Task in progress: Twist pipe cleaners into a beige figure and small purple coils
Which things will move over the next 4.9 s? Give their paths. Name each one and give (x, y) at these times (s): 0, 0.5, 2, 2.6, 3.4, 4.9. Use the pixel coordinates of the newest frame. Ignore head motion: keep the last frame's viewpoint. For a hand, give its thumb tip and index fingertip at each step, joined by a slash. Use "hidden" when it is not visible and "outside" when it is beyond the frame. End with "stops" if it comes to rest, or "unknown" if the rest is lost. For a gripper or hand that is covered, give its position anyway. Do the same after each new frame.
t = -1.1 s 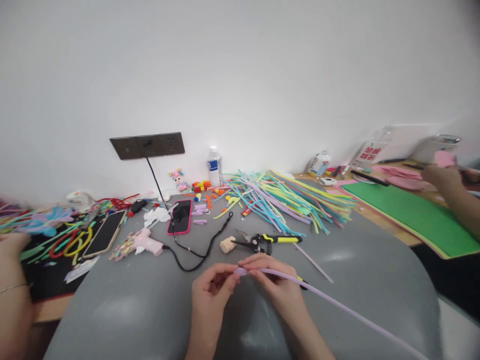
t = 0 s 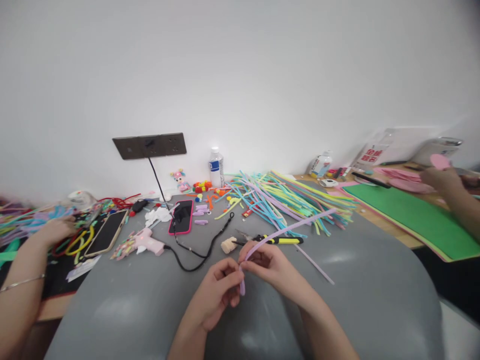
purple pipe cleaner: (275, 235) (258, 265) (250, 188) (248, 187) (254, 189) (253, 194)
left hand: (247, 271)/(239, 278) (228, 226)/(226, 230) (238, 205)/(234, 210) (238, 202)/(232, 211) (235, 201)/(233, 199) (232, 201)/(235, 203)
right hand: (240, 264)/(242, 263) (229, 239)/(224, 232) (233, 198)/(236, 201) (232, 196)/(235, 202) (239, 191)/(240, 195) (237, 196)/(241, 199)

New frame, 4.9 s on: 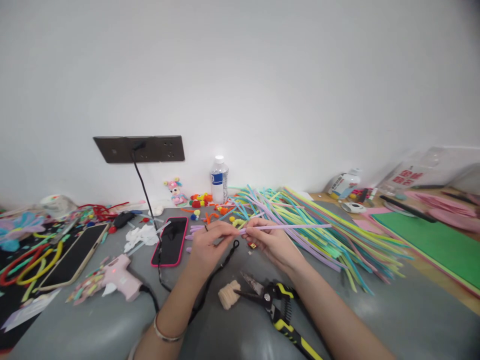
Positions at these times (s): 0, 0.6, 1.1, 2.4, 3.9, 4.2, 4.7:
purple pipe cleaner: (267, 228) (269, 232) (257, 226) (266, 244) (257, 233) (258, 229) (256, 250)
left hand: (236, 234)/(241, 237) (240, 236)/(243, 236) (247, 240)/(243, 243) (237, 232)/(233, 228) (246, 251)/(241, 259) (245, 245)/(239, 252) (237, 230)/(235, 233)
right hand: (245, 229)/(248, 231) (240, 232)/(241, 233) (241, 233)/(243, 237) (243, 234)/(239, 236) (243, 247)/(244, 248) (247, 236)/(243, 241) (239, 248)/(239, 242)

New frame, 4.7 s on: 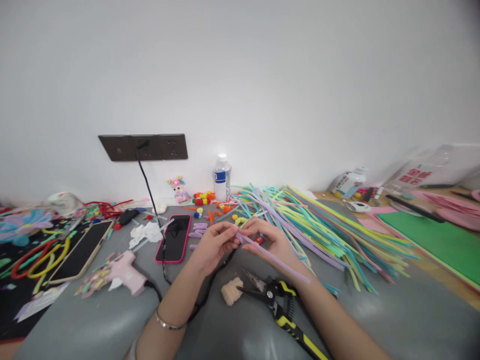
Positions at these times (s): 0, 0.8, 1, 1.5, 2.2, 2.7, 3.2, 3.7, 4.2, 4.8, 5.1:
purple pipe cleaner: (259, 248) (251, 237) (250, 243) (250, 236) (251, 234) (248, 231) (248, 230) (244, 231) (243, 234) (244, 234) (246, 238)
left hand: (240, 228)/(238, 231) (248, 250)/(245, 255) (249, 258)/(248, 262) (243, 235)/(239, 235) (242, 230)/(236, 229) (247, 236)/(240, 230) (243, 230)/(241, 228) (238, 233)/(240, 231) (243, 237)/(247, 233) (246, 234)/(247, 235) (249, 243)/(255, 234)
right hand: (242, 246)/(242, 239) (247, 244)/(246, 246) (246, 248)/(245, 250) (248, 234)/(244, 237) (249, 233)/(243, 235) (247, 229)/(249, 239) (246, 230)/(249, 235) (250, 231)/(247, 233) (249, 231)/(250, 234) (249, 232)/(250, 238) (247, 238)/(249, 242)

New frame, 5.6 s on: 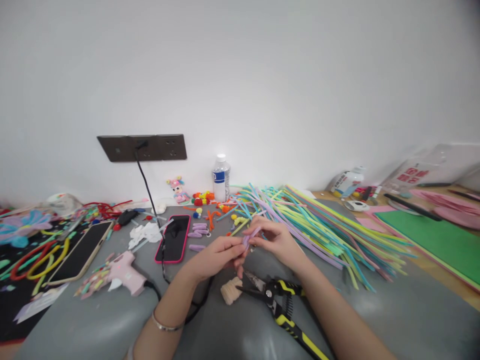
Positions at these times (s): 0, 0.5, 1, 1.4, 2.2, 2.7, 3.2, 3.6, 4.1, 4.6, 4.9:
purple pipe cleaner: (247, 240) (245, 233) (242, 234) (241, 232) (237, 231) (240, 235) (242, 238) (247, 242) (247, 234) stops
left hand: (249, 246)/(245, 261) (247, 238)/(245, 236) (246, 234)/(242, 233) (241, 231)/(240, 227) (243, 232)/(241, 233) (248, 242)/(246, 243) (249, 246)/(247, 248) (252, 252)/(249, 256) (248, 240)/(243, 234) (243, 234)/(244, 234) (244, 236)/(245, 231)
right hand: (248, 240)/(244, 237) (248, 230)/(249, 233) (247, 234)/(249, 234) (245, 239)/(249, 242) (245, 242)/(242, 244) (248, 244)/(250, 247) (247, 249)/(252, 248) (248, 247)/(242, 237) (250, 229)/(249, 233) (247, 232)/(249, 235) (248, 233)/(250, 236)

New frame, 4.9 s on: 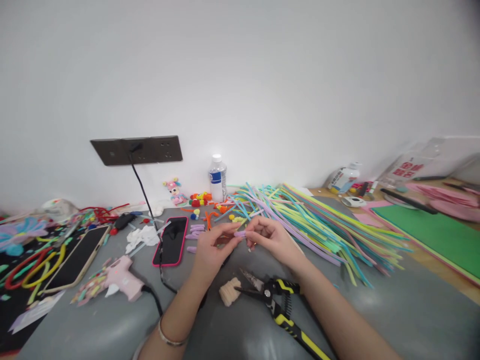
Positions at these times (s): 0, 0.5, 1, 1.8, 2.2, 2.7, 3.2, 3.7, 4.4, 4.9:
purple pipe cleaner: (241, 234) (242, 239) (240, 238) (198, 240) (193, 246) (193, 248) (193, 248) (195, 245) (244, 223) (244, 225)
left hand: (241, 236)/(242, 231) (242, 240)/(242, 242) (244, 236)/(239, 239) (196, 239)/(195, 241) (184, 246)/(192, 245) (179, 253)/(193, 244) (181, 248)/(192, 239) (192, 245)/(194, 246) (246, 230)/(242, 229) (247, 227)/(242, 234)
right hand: (244, 233)/(248, 236) (245, 238)/(247, 241) (242, 238)/(243, 241) (257, 224)/(247, 210) (258, 221)/(248, 210) (257, 222)/(247, 211) (258, 221)/(247, 210) (258, 221)/(247, 210) (245, 225)/(242, 226) (244, 224)/(244, 225)

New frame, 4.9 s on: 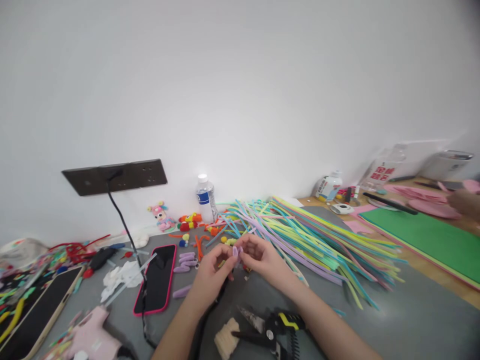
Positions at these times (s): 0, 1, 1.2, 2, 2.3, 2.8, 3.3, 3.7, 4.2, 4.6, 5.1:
purple pipe cleaner: (236, 253) (235, 248) (238, 247) (237, 246) (236, 241) (234, 242) (227, 247) (224, 258) (235, 262) (225, 249) (221, 244)
left hand: (239, 256)/(235, 264) (226, 257)/(220, 254) (226, 253)/(222, 256) (225, 250)/(220, 246) (220, 248)/(215, 247) (203, 247)/(201, 237) (227, 252)/(226, 245) (228, 258)/(232, 258) (233, 267)/(238, 262) (222, 250)/(215, 247) (215, 245)/(206, 240)
right hand: (236, 253)/(236, 252) (247, 238)/(253, 238) (249, 237)/(255, 233) (258, 231)/(263, 224) (262, 229)/(268, 221) (264, 227)/(270, 219) (247, 240)/(248, 232) (235, 252)/(237, 252) (244, 241)/(250, 247) (252, 233)/(251, 235) (255, 230)/(250, 235)

